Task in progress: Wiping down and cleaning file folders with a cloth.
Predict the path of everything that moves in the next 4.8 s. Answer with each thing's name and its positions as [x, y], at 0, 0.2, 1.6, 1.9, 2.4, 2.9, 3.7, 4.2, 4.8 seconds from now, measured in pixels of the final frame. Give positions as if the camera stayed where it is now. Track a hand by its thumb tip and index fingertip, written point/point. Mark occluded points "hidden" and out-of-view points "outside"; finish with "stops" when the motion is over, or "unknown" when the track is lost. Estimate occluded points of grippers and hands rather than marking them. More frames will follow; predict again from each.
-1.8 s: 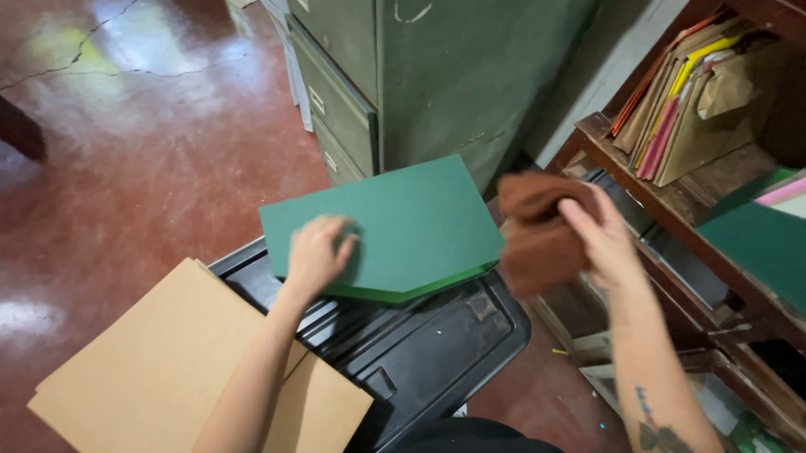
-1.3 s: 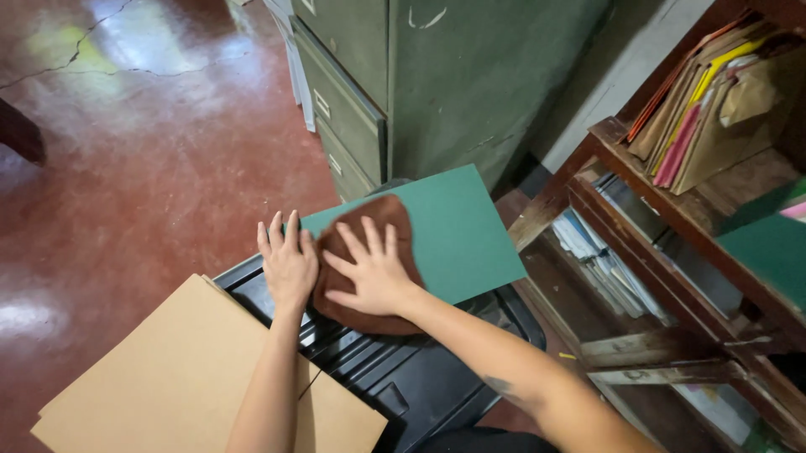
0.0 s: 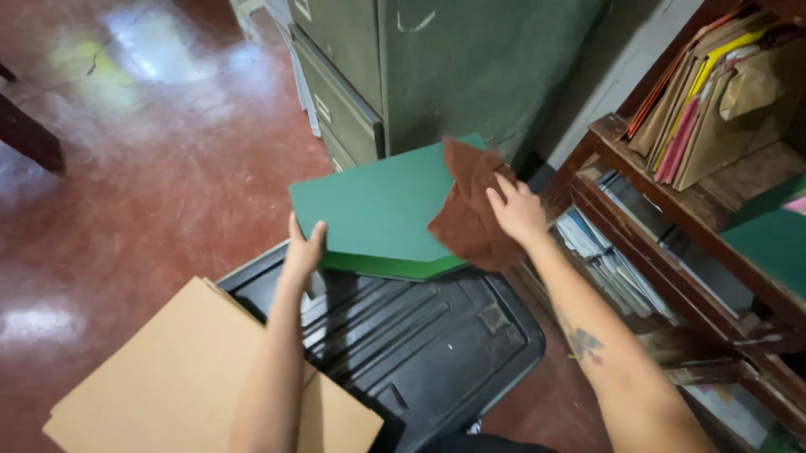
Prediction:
green file box: [390, 211] [386, 210] [390, 233] stops
brown cloth: [476, 208] [469, 205] [486, 402] [469, 439] outside [381, 338] [246, 392] [422, 382] outside
tan envelope folder with elastic cord: [208, 384] [208, 384] [220, 377] [243, 374] [213, 340] [285, 400] [302, 413] [347, 329] [273, 382]
left hand: [326, 224]/[297, 213] [328, 226]/[299, 206] outside outside outside outside outside outside/[195, 451] [139, 435]/[172, 356]
right hand: [488, 191]/[496, 178] [430, 203]/[462, 175] [564, 300]/[546, 291] [540, 323]/[520, 314] [570, 389]/[535, 368] [373, 403]/[383, 406] [228, 429]/[212, 384] [400, 338]/[425, 322] outside

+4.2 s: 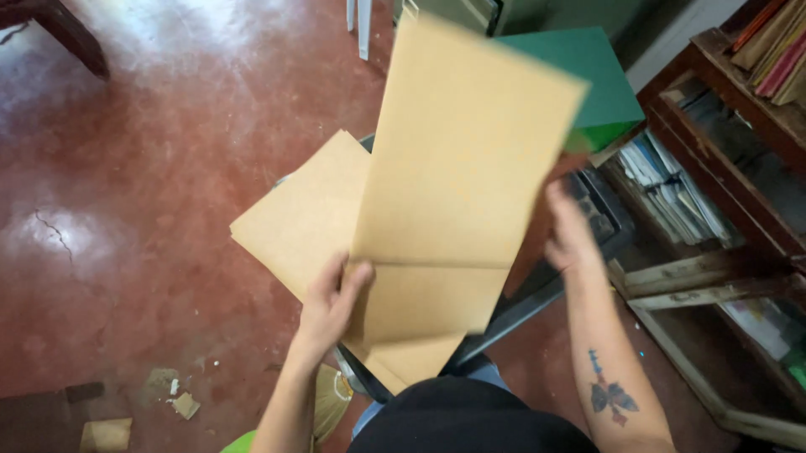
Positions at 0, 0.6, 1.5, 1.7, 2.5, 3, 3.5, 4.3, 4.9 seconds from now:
brown cloth: [544, 220] [464, 265] [426, 250] [422, 258] [455, 179] [438, 186] [439, 161] [469, 223] [491, 269]
tan envelope folder with elastic cord: [456, 189] [379, 240] [399, 238] [398, 237] [412, 246] [417, 254] [419, 254] [486, 244] [562, 211]
left hand: [365, 262]/[364, 249] [323, 227]/[332, 175] [348, 231]/[335, 217] [354, 209]/[341, 217] [366, 215]/[356, 228] [362, 221]/[363, 227] [358, 219]/[353, 211] [445, 179]/[434, 177] [459, 178]/[458, 179]
right hand: [538, 171]/[543, 174] [485, 282]/[451, 266] [406, 310]/[397, 273] [410, 328]/[402, 298] [452, 229]/[443, 188] [396, 207]/[386, 172] [439, 176]/[441, 151] [561, 251]/[562, 230] [577, 246]/[598, 246]

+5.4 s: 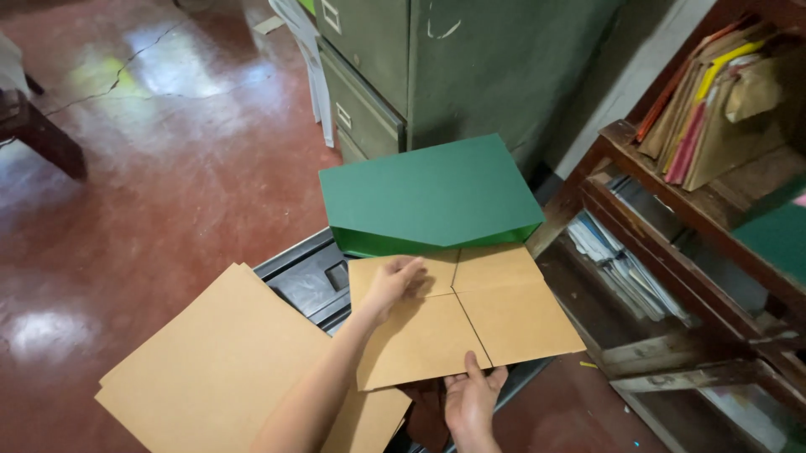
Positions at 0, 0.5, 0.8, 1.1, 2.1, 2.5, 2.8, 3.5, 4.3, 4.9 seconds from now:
brown cloth: [428, 415] [428, 415] [428, 415] [428, 415] [346, 356] [252, 367] [218, 273] [276, 313] [349, 255] [284, 346]
tan envelope folder with elastic cord: [463, 315] [444, 258] [440, 248] [433, 246] [423, 254] stops
tan envelope folder with elastic cord: [233, 371] [233, 371] [233, 371] [233, 371] [267, 390] [262, 401] [270, 399] [266, 402] [221, 349] [227, 353]
left hand: [420, 260]/[423, 264] [413, 253]/[413, 246] [424, 286]/[417, 252] [412, 278]/[407, 254] [189, 379]/[114, 376] [175, 362]/[125, 361] [165, 373]/[127, 362] [176, 375]/[129, 365] [185, 416]/[176, 409] [211, 409]/[235, 393]
right hand: [468, 352]/[505, 362] [455, 275]/[478, 272] [439, 251]/[462, 256] [423, 294]/[443, 278] [337, 326]/[327, 305] outside/[212, 387] [211, 330]/[203, 288] [285, 352]/[272, 313] [350, 328]/[348, 304] [247, 388]/[250, 333]

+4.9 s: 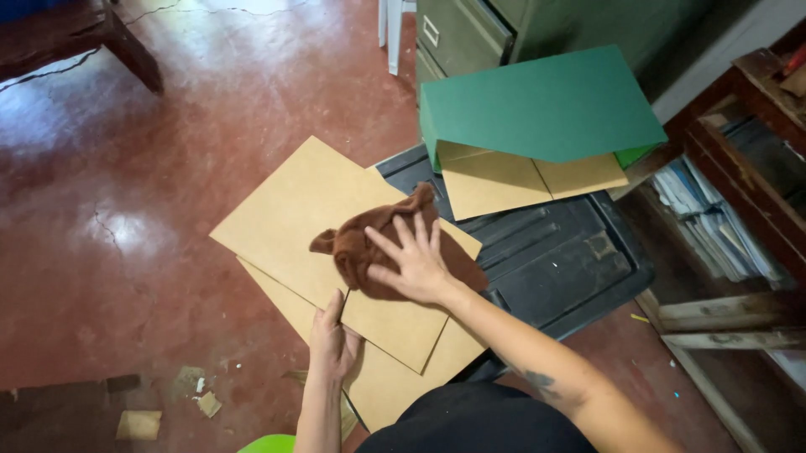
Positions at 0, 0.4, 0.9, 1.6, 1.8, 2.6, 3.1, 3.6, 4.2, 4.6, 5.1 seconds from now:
brown cloth: [393, 248] [403, 274] [652, 233] [319, 265] [313, 255] [413, 192] [402, 240] [454, 243] [538, 249] stops
tan envelope folder with elastic cord: [338, 252] [325, 171] [502, 151] [352, 289] [359, 290] [352, 281] [345, 260] [494, 200] [578, 241] [557, 222] [547, 184]
left hand: [338, 291]/[355, 281] [364, 288]/[364, 268] [338, 272]/[354, 242] [311, 312]/[316, 307] [319, 322]/[327, 314] [315, 309]/[316, 305] [315, 306]/[308, 294] [411, 240]/[418, 232] [476, 229]/[467, 223] [456, 248]/[441, 226] [459, 208]/[441, 192]
right hand: [369, 276]/[366, 232] [435, 314]/[412, 250] [583, 255]/[611, 232] [338, 317]/[325, 261] [316, 296]/[295, 250] [411, 176]/[413, 177] [437, 271]/[436, 240] [571, 273]/[551, 251] [589, 284]/[582, 277] [559, 257]/[584, 250] [557, 200]/[576, 194]

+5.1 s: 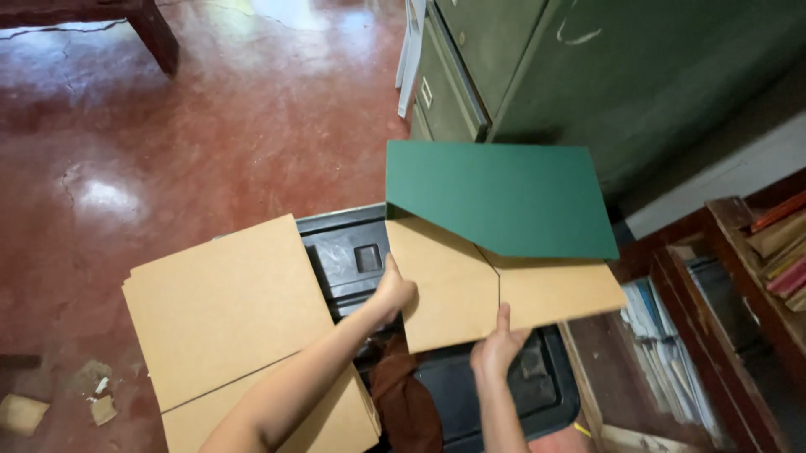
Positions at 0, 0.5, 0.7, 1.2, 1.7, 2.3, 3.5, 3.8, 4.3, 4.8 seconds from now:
brown cloth: [403, 400] [403, 400] [403, 400] [365, 393] outside [152, 279] [241, 414] outside outside [347, 414]
tan envelope folder with elastic cord: [494, 292] [480, 265] [485, 255] [468, 273] stops
tan envelope folder with elastic cord: [239, 340] [239, 340] [239, 340] [239, 340] [247, 367] [226, 375] [282, 378] [268, 384] [386, 361] [255, 363]
left hand: [408, 282]/[398, 259] [421, 262]/[404, 235] [430, 274]/[415, 246] [333, 300]/[335, 280] [215, 310]/[174, 293] [210, 302]/[187, 278] [254, 344]/[239, 343] [245, 343]/[305, 322] [359, 392]/[374, 344] [234, 328]/[246, 291]
right hand: [507, 308]/[529, 306] [495, 262]/[510, 270] [491, 262]/[497, 266] [410, 426]/[418, 380] [385, 346]/[393, 309] [253, 276]/[261, 239] [272, 407]/[290, 371] [224, 419]/[300, 345] [454, 435]/[452, 405] [419, 364]/[446, 333]

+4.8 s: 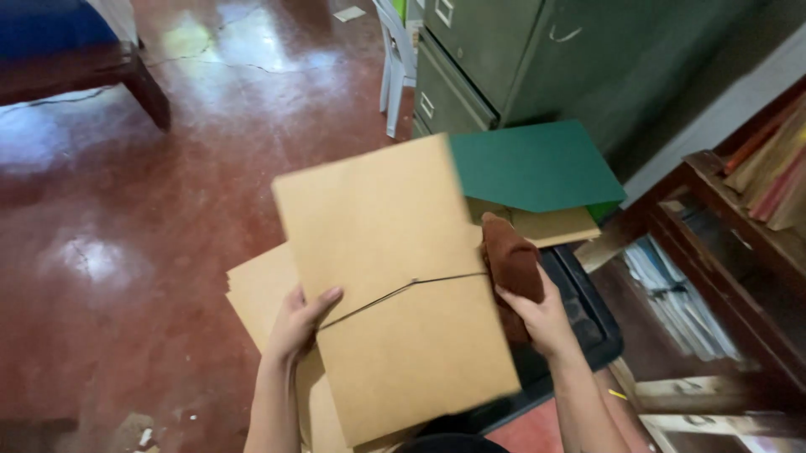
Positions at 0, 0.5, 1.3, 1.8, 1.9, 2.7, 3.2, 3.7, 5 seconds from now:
brown cloth: [511, 267] [380, 283] [323, 236] [406, 306] [387, 334] [522, 320] [522, 320] [522, 320] [490, 306]
tan envelope folder with elastic cord: [395, 289] [362, 312] [371, 313] [362, 314] [370, 305] [407, 255] [588, 293] [566, 259] [522, 209]
left hand: [343, 291]/[337, 266] [336, 316]/[312, 294] [338, 315]/[315, 296] [332, 337]/[321, 326] [328, 342]/[317, 330] [355, 277]/[347, 254] [482, 289]/[486, 285] [489, 296]/[456, 267] [492, 239]/[493, 219]
right hand: [497, 291]/[511, 262] [359, 328]/[345, 289] [304, 203]/[298, 215] [389, 365]/[377, 345] [380, 394]/[366, 373] [548, 296]/[517, 274] [611, 333]/[624, 325] [574, 301]/[588, 292] [482, 337]/[493, 303]

